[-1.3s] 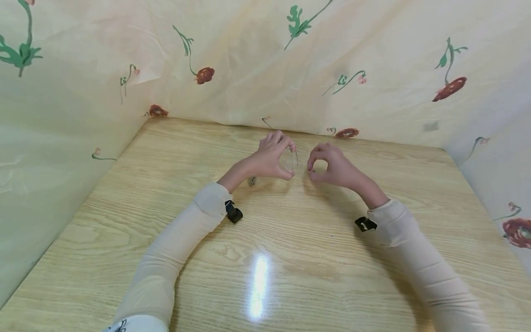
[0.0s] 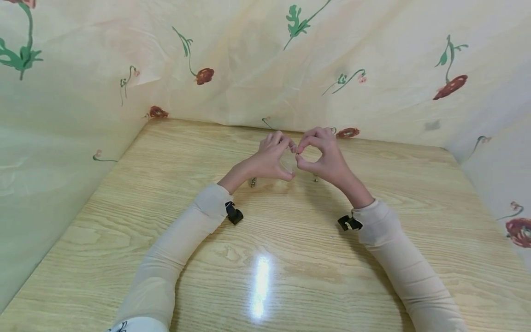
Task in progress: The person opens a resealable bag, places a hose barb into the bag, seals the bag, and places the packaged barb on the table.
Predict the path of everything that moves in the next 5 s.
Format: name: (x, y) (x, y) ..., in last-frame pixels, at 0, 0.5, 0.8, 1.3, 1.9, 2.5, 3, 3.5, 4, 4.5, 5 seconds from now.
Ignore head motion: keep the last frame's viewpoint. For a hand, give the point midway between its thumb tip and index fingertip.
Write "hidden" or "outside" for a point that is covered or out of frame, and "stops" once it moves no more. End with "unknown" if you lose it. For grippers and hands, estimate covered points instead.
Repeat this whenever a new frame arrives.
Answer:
right hand: (307, 156) (304, 156) (302, 158) (300, 157) (307, 152) (323, 163) (328, 176) (325, 179) stops

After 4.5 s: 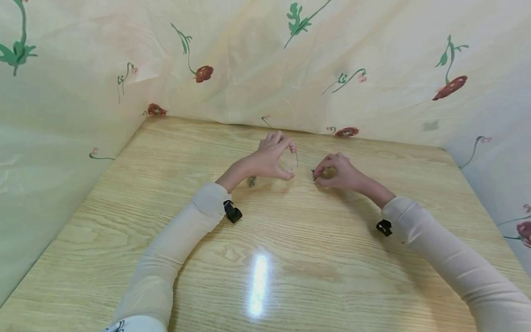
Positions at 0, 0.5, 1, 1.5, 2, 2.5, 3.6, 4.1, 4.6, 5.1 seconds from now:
small metal hose barb: (314, 179) (315, 179) (317, 179) (317, 175) (311, 162) (306, 155) (293, 156) (291, 157) hidden hidden
right hand: (325, 180) (325, 182) (326, 181) (328, 177) (321, 163) (317, 156) (303, 157) stops

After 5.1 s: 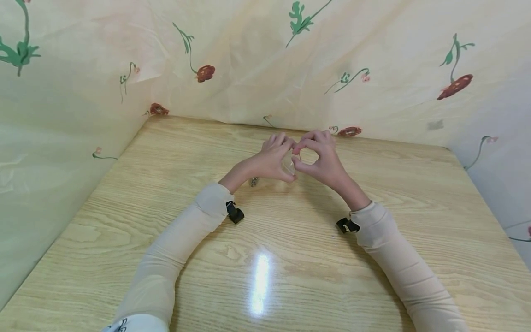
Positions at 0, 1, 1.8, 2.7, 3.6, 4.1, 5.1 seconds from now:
small metal hose barb: hidden (316, 173) (316, 173) (316, 174) (317, 178) (313, 165) (304, 161)
right hand: (303, 157) (321, 157) (328, 170) (326, 175) (327, 178) (324, 165) (314, 160)

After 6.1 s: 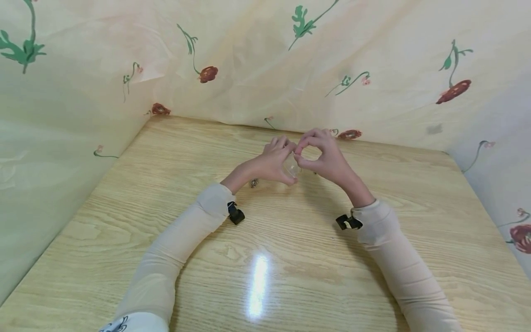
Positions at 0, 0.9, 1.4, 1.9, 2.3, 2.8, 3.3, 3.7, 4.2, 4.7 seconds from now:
right hand: (305, 157) (303, 158) (302, 159) (302, 158) (302, 158) (312, 154) (323, 162) (325, 168) (325, 171) (325, 173)

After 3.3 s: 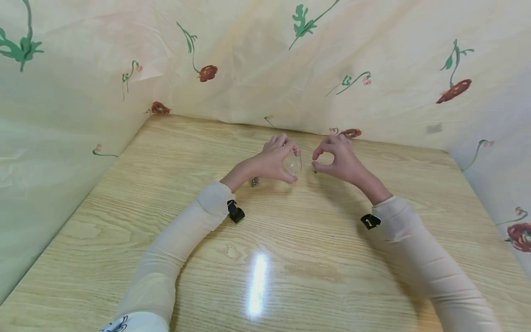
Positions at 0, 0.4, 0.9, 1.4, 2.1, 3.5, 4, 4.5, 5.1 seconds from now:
right hand: (323, 162) (325, 168) (325, 170) (325, 172) (324, 174) (325, 177) (325, 175) (325, 170) (324, 165)

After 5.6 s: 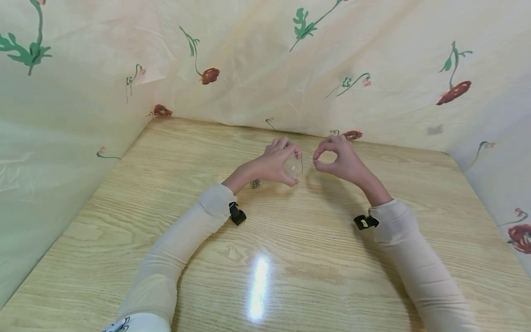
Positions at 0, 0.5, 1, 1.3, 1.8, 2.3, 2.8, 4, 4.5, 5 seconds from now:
small metal hose barb: (314, 160) (309, 157) (306, 156) (303, 157) (299, 161) (297, 163) (296, 163) hidden hidden hidden
right hand: (324, 161) (320, 159) (317, 158) (315, 159) (310, 161) (308, 162) (306, 164) (307, 164) (308, 173) (307, 172)

